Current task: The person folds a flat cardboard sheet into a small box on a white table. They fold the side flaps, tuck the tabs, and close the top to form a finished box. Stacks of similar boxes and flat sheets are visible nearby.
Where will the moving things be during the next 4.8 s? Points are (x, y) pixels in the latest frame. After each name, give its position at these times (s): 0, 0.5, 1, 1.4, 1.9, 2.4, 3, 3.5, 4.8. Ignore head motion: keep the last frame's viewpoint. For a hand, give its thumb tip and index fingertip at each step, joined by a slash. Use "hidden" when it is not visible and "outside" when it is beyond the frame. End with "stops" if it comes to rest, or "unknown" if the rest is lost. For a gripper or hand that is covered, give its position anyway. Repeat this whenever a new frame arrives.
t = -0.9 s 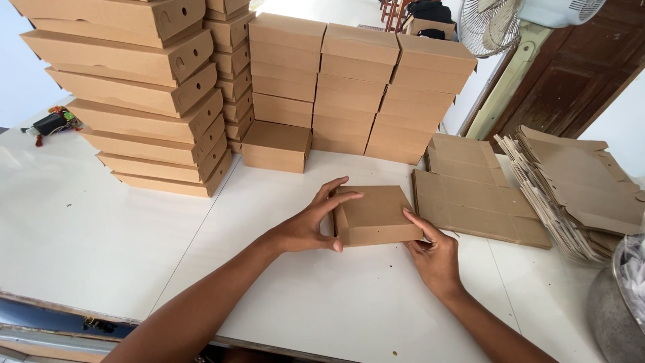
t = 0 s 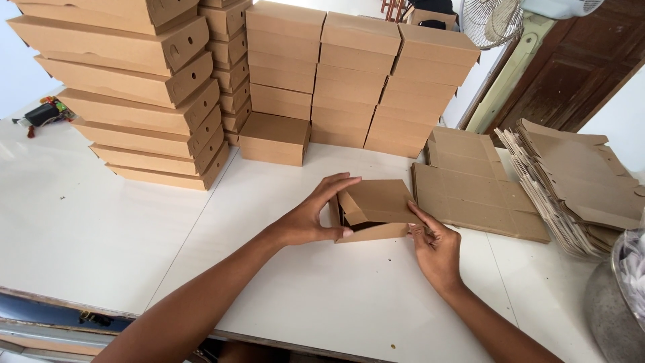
left hand: (350, 234)/(359, 179) (329, 193)/(342, 171) (328, 203)/(339, 183) (338, 212)/(343, 184) (341, 221)/(362, 193) (362, 254)/(374, 200) (345, 231)/(364, 198) (348, 234)/(362, 200) (342, 227)/(361, 192)
right hand: (417, 225)/(412, 204) (417, 231)/(409, 201) (417, 237)/(414, 201) (410, 236)/(412, 198) (421, 228)/(420, 205) (417, 222)/(424, 198) (419, 226)/(427, 221) (421, 218)/(422, 226) (424, 228)/(417, 206)

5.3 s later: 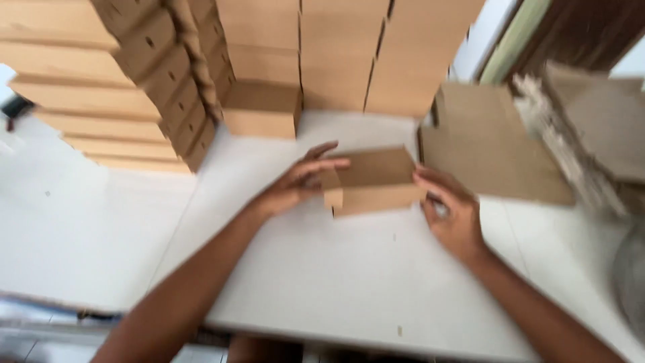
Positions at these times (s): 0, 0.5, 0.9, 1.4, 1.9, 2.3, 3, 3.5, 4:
left hand: (329, 196)/(347, 161) (329, 204)/(342, 161) (336, 211)/(347, 166) (332, 204)/(335, 150) (333, 192)/(324, 134) (330, 176)/(318, 148) (332, 193)/(325, 143) (330, 191)/(336, 164) (337, 193)/(341, 167)

